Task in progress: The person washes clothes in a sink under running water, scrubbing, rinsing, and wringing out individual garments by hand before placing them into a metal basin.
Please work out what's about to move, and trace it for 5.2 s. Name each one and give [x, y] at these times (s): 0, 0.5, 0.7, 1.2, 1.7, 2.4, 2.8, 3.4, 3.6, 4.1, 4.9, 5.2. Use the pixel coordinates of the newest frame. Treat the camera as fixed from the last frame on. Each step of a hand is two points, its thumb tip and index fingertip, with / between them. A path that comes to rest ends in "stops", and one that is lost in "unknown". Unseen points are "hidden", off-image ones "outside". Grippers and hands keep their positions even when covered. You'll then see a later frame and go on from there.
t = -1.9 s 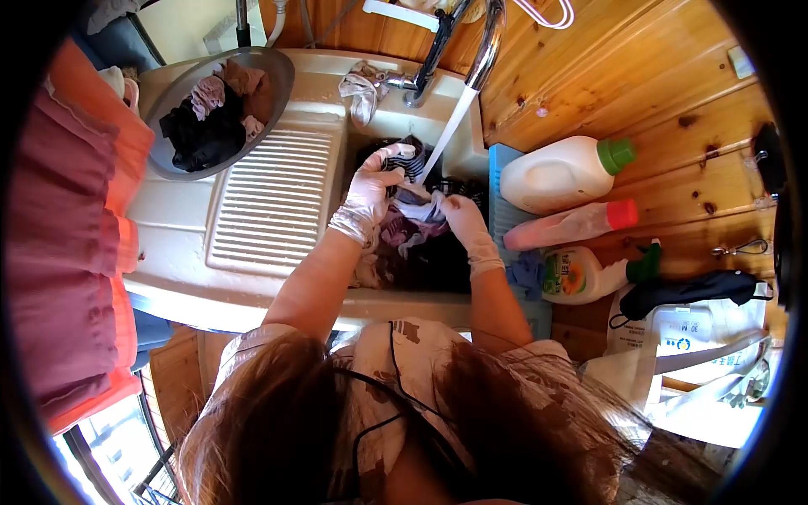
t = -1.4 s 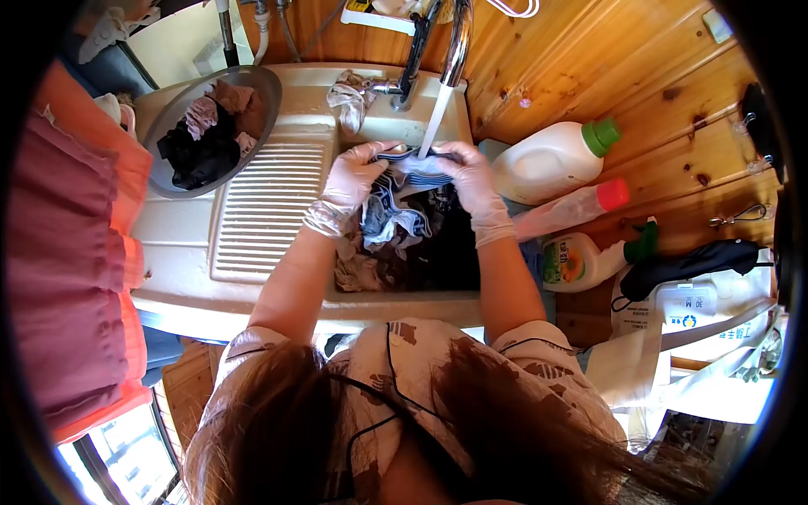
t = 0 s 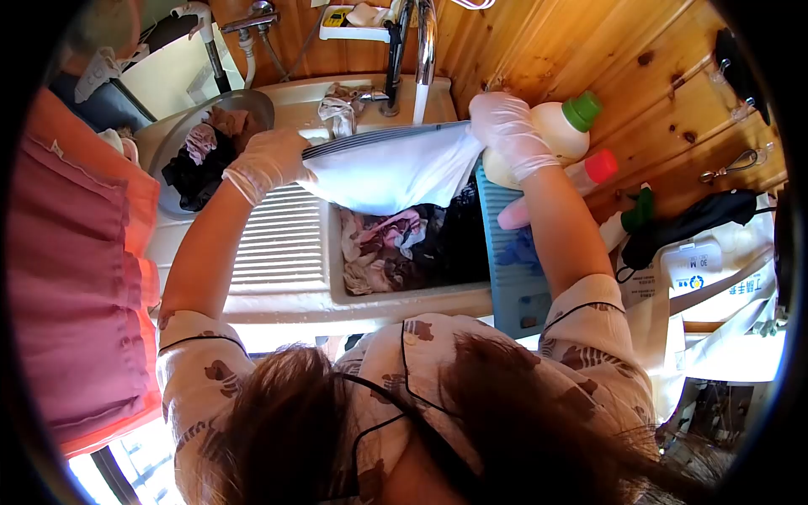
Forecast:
light blue underwear with striped waistband: [391, 170] [398, 175] [401, 170] [397, 177] [391, 179] [424, 158] [422, 167] [417, 163] [413, 160] [388, 179] [409, 187] [403, 198]
left hand: [311, 177]/[301, 156] [400, 128]/[410, 132] [340, 144]/[360, 148] [386, 170]/[401, 165] [391, 178]/[398, 179] [419, 186]/[384, 136] [403, 153]/[404, 141] [390, 195]/[377, 155] [414, 190]/[390, 133] [396, 188]/[405, 185] [412, 199]/[427, 206] [421, 222]/[411, 221]
right hand: [475, 130]/[484, 123] [390, 162]/[390, 130] [407, 146]/[405, 130] [388, 182]/[399, 166] [378, 173]/[395, 173] [412, 136]/[412, 116] [450, 172]/[460, 146] [435, 155]/[423, 133] [430, 151]/[404, 125] [427, 149]/[408, 135] [399, 166]/[402, 160] [387, 188]/[392, 183]

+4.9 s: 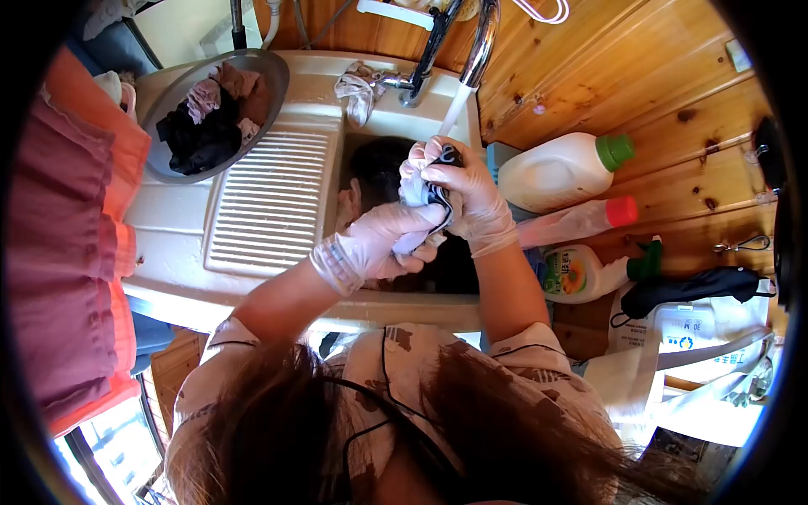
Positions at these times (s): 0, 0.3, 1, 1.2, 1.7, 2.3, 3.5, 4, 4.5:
light blue underwear with striped waistband: [427, 192] [411, 197] [205, 112] [168, 135] stops
pink and white garment: [365, 229] [365, 229] [365, 229] hidden hidden hidden [397, 224] [355, 178] [420, 170]
left hand: [435, 211]/[446, 219] [428, 227]/[417, 224] [242, 137]/[212, 133] [201, 130]/[165, 107] [218, 260]/[218, 252] [218, 261]/[218, 256] [262, 240]/[265, 235] [357, 150]/[399, 157] [420, 159]/[427, 164]
right hand: [428, 171]/[431, 164] [399, 185]/[406, 181] [371, 178]/[369, 180] [342, 176]/[342, 176] [374, 192]/[378, 192] [362, 184]/[369, 181] [389, 238]/[392, 234] [421, 154]/[418, 136] [410, 151]/[411, 155]

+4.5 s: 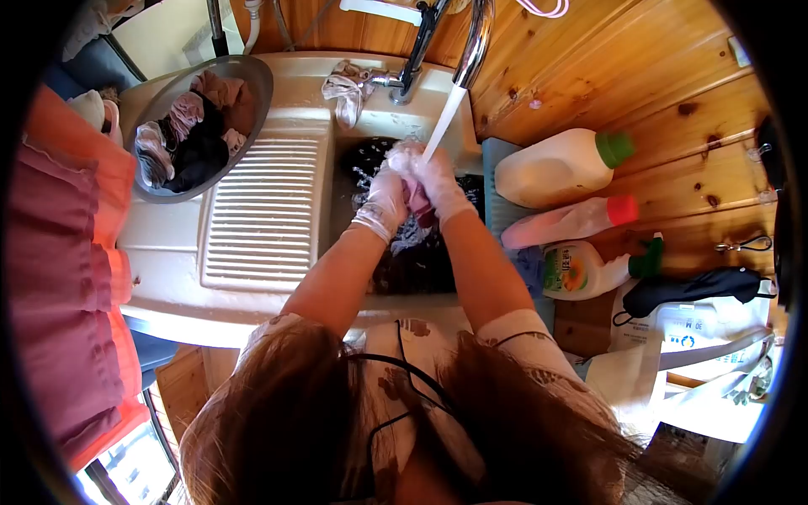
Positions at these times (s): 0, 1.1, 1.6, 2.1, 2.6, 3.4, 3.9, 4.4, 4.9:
pink and white garment: [415, 192] [389, 163] [402, 194] [426, 180] [423, 171] [404, 165] [398, 146] [402, 149] [382, 150]
left hand: [414, 162]/[420, 166] [400, 165]/[404, 165] [402, 151]/[415, 151] [359, 162]/[402, 162] [413, 143]/[425, 143] [415, 155]/[432, 151] [387, 120]/[414, 122] [378, 134]/[402, 145] [375, 141]/[389, 159]
right hand: [403, 153]/[404, 156] [379, 189]/[379, 170] [418, 150]/[415, 144] [491, 123]/[488, 113] [462, 148]/[427, 138] [403, 141]/[402, 132] [404, 157]/[406, 133] [398, 152]/[395, 136] [394, 144]/[376, 158]

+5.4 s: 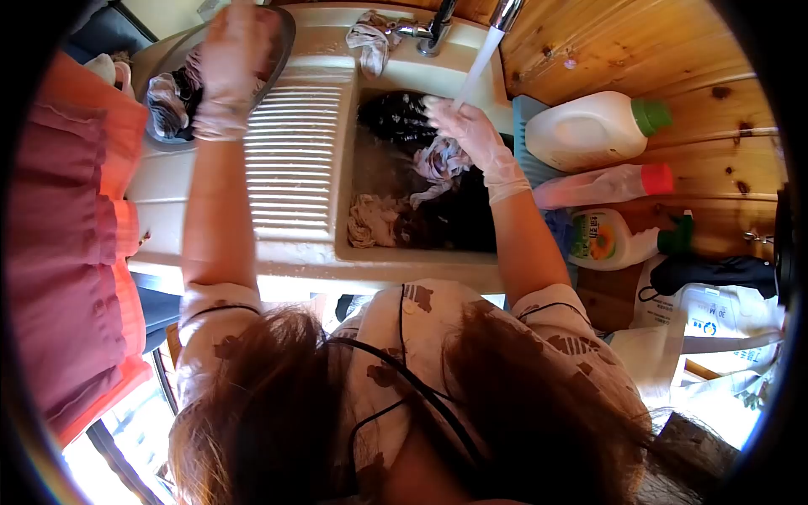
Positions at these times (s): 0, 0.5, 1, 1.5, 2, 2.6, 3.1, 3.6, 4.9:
small pale blue and pink garments: [429, 192] [429, 161] [432, 119] [418, 191] [451, 115] [444, 110] [461, 128] [450, 143] [397, 122]
small cream cloth: [370, 217] [370, 217] [372, 229] [378, 163] [382, 140] [372, 127] stops
left hand: [275, 17]/[269, 6] [381, 180]/[378, 166] [383, 208]/[378, 204] [399, 115]/[388, 119] [403, 92]/[409, 81] [409, 177]/[386, 173] [410, 189]/[398, 184] [435, 96]/[433, 95] [412, 117]/[429, 115]
right hand: [440, 109]/[428, 111] [449, 144]/[449, 145] [426, 121]/[420, 106] [414, 194]/[415, 189] [444, 104]/[439, 96] [448, 95]/[441, 87] [466, 106]/[463, 99] [444, 119]/[442, 107] [407, 106]/[416, 110]

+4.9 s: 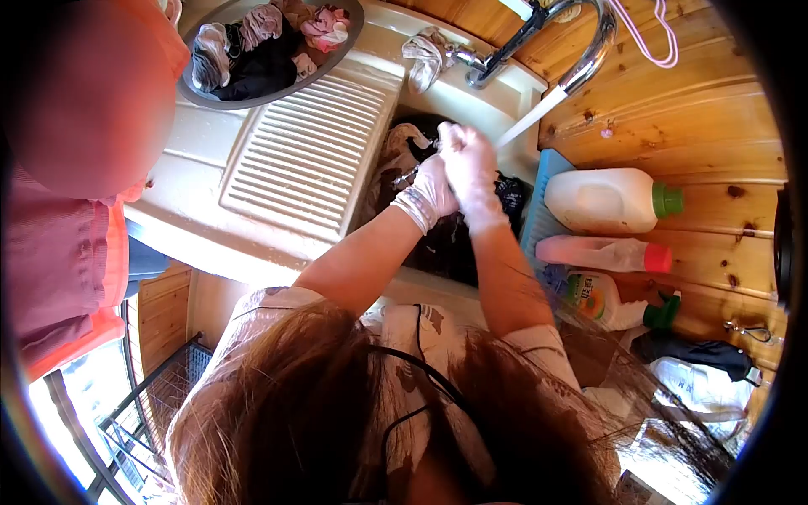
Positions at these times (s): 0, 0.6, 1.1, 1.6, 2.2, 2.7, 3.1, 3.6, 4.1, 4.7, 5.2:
small pale blue and pink garments: [444, 149] [458, 127] hidden hidden [254, 51] stops
mauve underwear: [465, 270] [465, 270] [465, 270] [465, 270] [402, 209] [498, 159] [528, 182] [549, 177] [534, 187] [543, 144] [470, 186]
left hand: [450, 145]/[467, 148] [452, 120]/[479, 121] [441, 104]/[458, 129] [421, 94]/[409, 100] [369, 115]/[365, 107] [463, 168]/[458, 158] [449, 150]/[453, 164] [477, 104]/[471, 102] [490, 145]/[470, 126] [526, 47]/[526, 50] [435, 145]/[451, 145]
right hand: [451, 134]/[457, 140] [447, 150]/[463, 119] [453, 120]/[432, 127] [450, 116]/[424, 120] [405, 199]/[410, 186] [492, 127]/[490, 128] [542, 126]/[534, 110] [550, 147]/[552, 115] [537, 155]/[539, 131] [436, 177]/[440, 155] [451, 189]/[469, 166]

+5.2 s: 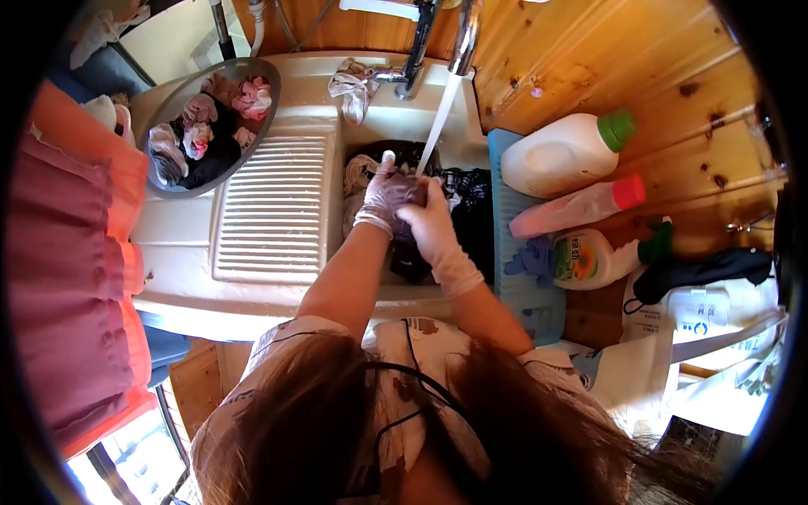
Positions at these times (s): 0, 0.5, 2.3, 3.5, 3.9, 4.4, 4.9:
mauve underwear: [408, 196] [398, 180] [416, 143] [392, 181] [401, 208] [399, 211] [189, 106]
lilac patterned garment: [429, 202] [429, 202] [429, 202] hidden hidden hidden [411, 205]
left hand: [384, 166]/[397, 161] [392, 161]/[404, 164] [400, 137]/[410, 125] [384, 168]/[412, 158] [425, 208]/[426, 221] [396, 225]/[388, 223] [217, 116]/[191, 101]
right hand: [399, 203]/[410, 176] [391, 183]/[398, 167] [451, 178]/[464, 148] [432, 154]/[404, 147] [389, 164]/[393, 158] [398, 187]/[403, 185] [424, 218]/[427, 192]

